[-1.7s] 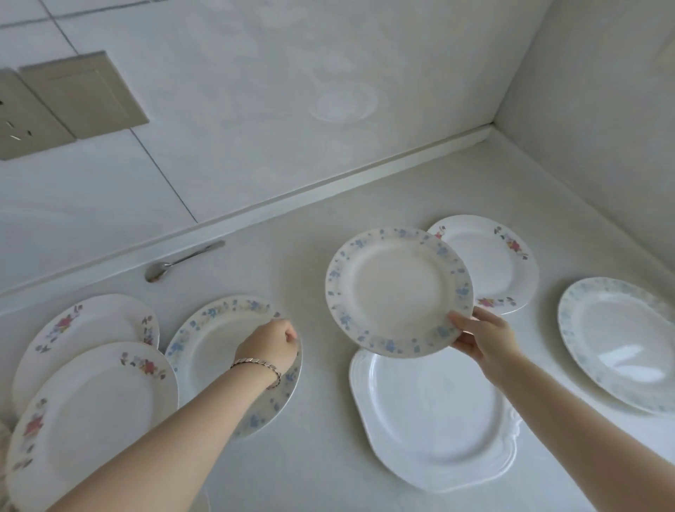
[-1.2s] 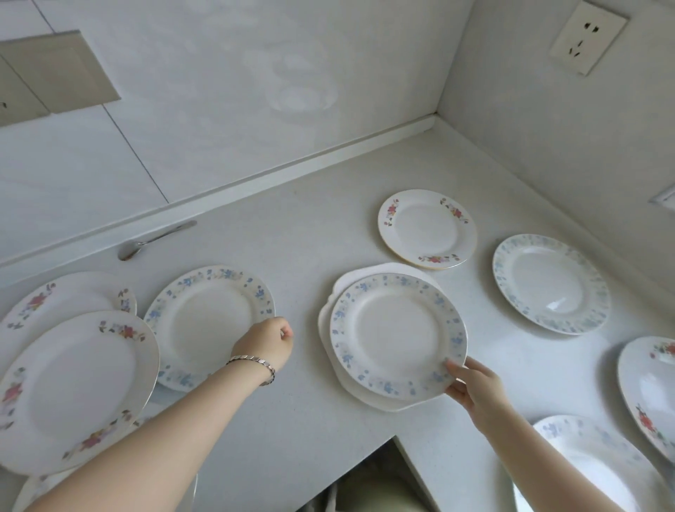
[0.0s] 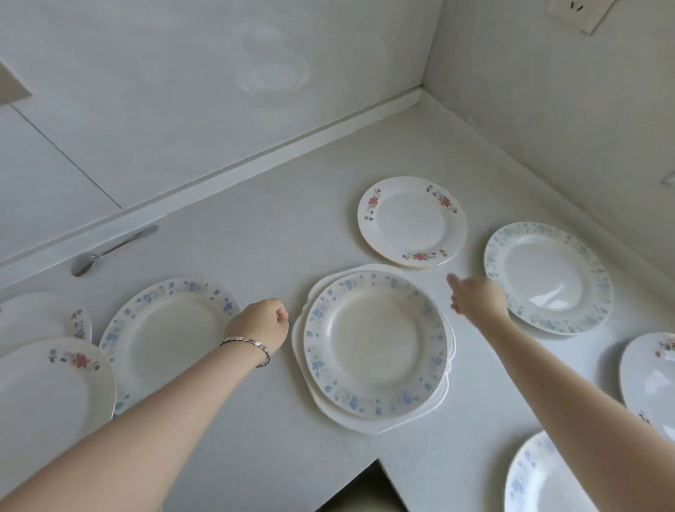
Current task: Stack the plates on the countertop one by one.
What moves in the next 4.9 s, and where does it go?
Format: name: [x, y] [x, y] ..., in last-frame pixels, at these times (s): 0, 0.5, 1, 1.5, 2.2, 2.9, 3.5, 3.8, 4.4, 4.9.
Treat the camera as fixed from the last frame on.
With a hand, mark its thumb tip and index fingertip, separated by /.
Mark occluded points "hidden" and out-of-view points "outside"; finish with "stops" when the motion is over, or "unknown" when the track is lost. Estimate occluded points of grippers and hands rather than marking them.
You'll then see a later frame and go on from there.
white plate with pink flowers: [412, 222] [415, 214] [400, 336] [383, 353] [377, 347] [377, 347] [377, 347] [377, 347] hidden hidden
white plate with blue floral rim: [171, 348] [171, 348] [171, 348] [171, 348] [171, 348] [180, 348] [250, 320] [359, 323] [363, 337] [373, 338]
left hand: [269, 318]/[282, 325] [258, 307]/[271, 312] [240, 358]/[252, 366] [229, 388]/[237, 402] [163, 418]/[158, 420] [149, 400]/[160, 396] [223, 385]/[213, 377] [322, 372]/[317, 359] [324, 379]/[324, 372] [321, 344]/[290, 325]
right hand: [452, 277]/[451, 307] [430, 239]/[437, 238] [456, 371]/[450, 362] [430, 392]/[439, 386] [363, 368]/[364, 357] [305, 389]/[302, 383] [406, 359]/[399, 353] [473, 364]/[468, 359] [483, 373]/[476, 370] [472, 378]/[468, 374]

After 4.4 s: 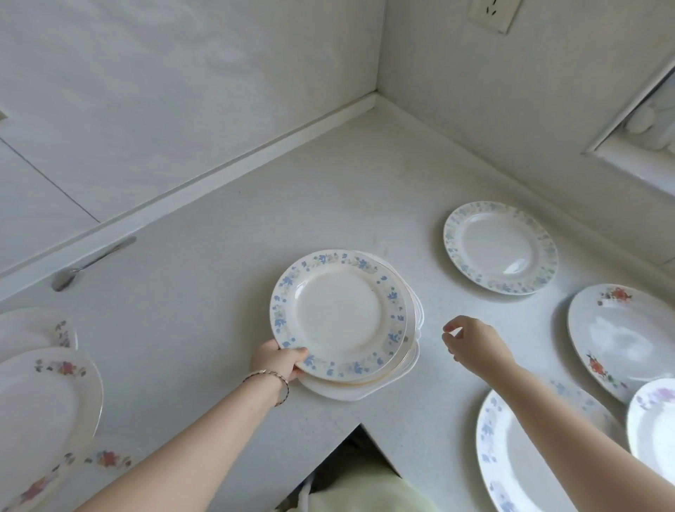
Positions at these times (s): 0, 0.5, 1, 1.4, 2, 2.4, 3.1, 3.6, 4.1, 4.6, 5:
white plate with pale blue-green rim: [500, 248] [500, 248] [500, 248] [495, 244] [382, 288] [361, 315] [352, 314] stops
white plate with pink flowers: [23, 433] [23, 433] [23, 433] [23, 433] [23, 433] [23, 433] [23, 433] [23, 433] [38, 424] [39, 405] [237, 324]
left hand: [304, 354]/[303, 347] [299, 323]/[270, 311] [299, 317]/[280, 317] [254, 306]/[261, 310] [232, 336]/[239, 339] [228, 348]/[235, 349] [231, 361]/[239, 363] [110, 445]/[123, 437] outside outside [162, 370]/[155, 374]
right hand: [447, 332]/[441, 330] [438, 338]/[435, 336] [477, 290]/[476, 298] [475, 272]/[476, 263] [419, 336]/[412, 321] [397, 354]/[391, 341] [391, 342]/[403, 377] [218, 371]/[233, 372] [144, 417]/[160, 411] [178, 408]/[192, 407] [338, 351]/[341, 360]

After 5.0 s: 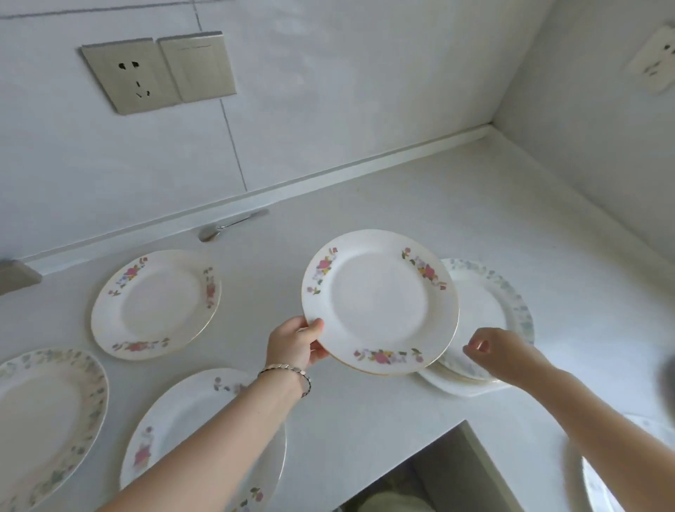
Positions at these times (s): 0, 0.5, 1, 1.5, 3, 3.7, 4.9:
white plate with pink flowers: [380, 301] [470, 315] [470, 319] [470, 317] [470, 317] hidden hidden
white plate with pink flowers: [202, 454] [202, 454] [202, 454] [202, 454] [350, 321] [475, 313] [455, 308]
left hand: [320, 324]/[325, 325] [426, 326]/[436, 326] [423, 325]/[409, 334] [400, 318]/[373, 313] [275, 308]/[272, 322] [422, 295]/[421, 301] [360, 308]/[365, 310]
right hand: [463, 346]/[469, 354] [552, 349]/[562, 363] [547, 356]/[552, 364] [509, 315]/[502, 317] [431, 304]/[429, 311] [557, 316]/[551, 316] [435, 303]/[428, 304]

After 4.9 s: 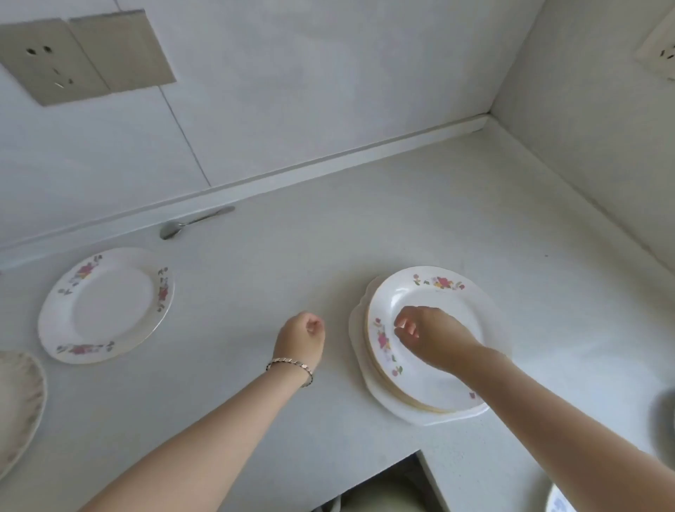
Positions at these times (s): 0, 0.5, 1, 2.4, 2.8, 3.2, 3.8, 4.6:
white plate with pale blue-green rim: [5, 414] [5, 414] outside [439, 330] [435, 337] [431, 339] [428, 330] [428, 330]
left hand: [318, 322]/[325, 324] [11, 464]/[3, 459] outside [399, 350]/[397, 340] [395, 348]/[397, 343] [390, 325]/[372, 311] [322, 323]/[317, 322] [48, 395]/[39, 407]
right hand: [398, 322]/[393, 322] [139, 366]/[150, 364] [153, 378]/[165, 379] [552, 353]/[534, 349] [550, 348]/[536, 337] [551, 351]/[535, 342] [435, 327]/[425, 323] [131, 317]/[149, 319]

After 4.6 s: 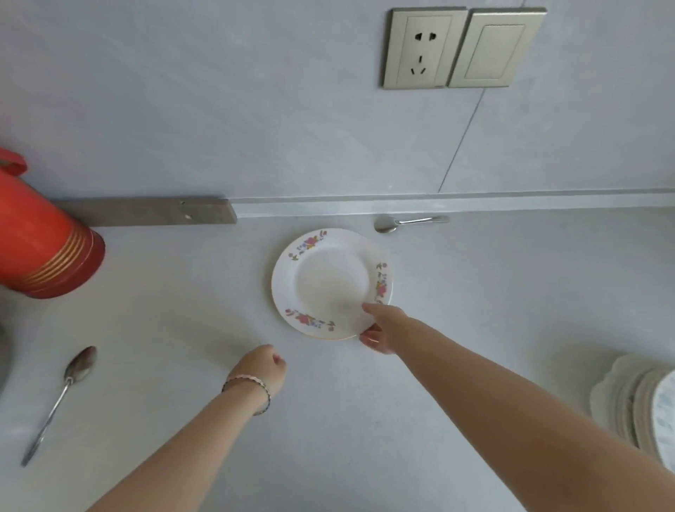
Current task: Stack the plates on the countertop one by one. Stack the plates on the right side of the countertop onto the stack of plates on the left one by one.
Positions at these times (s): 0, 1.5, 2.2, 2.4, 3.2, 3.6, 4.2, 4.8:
white plate with pink flowers: [332, 283] outside outside outside outside stops
left hand: [272, 356]/[273, 368] [603, 386]/[592, 381] [591, 370]/[583, 368] [596, 372]/[587, 367] outside outside outside outside
right hand: [358, 309]/[362, 313] outside outside outside outside outside outside outside

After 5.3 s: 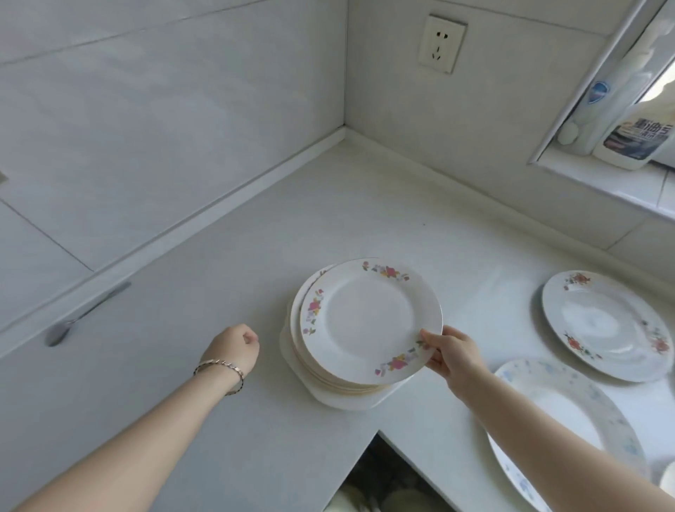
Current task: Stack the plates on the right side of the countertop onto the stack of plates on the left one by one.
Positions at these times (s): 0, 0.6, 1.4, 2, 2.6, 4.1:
white plate with blue floral rim: [566, 438] [566, 438] [566, 438] [559, 407] [376, 299] [354, 319]
left hand: [247, 342]/[258, 344] [253, 340]/[265, 339] [504, 403]/[479, 385] [490, 367]/[494, 386] [311, 299]/[312, 307] [337, 329]/[326, 293]
right hand: [419, 336]/[419, 334] [407, 332]/[417, 336] [648, 462]/[637, 461] outside [513, 364]/[507, 369] [472, 381]/[468, 384]

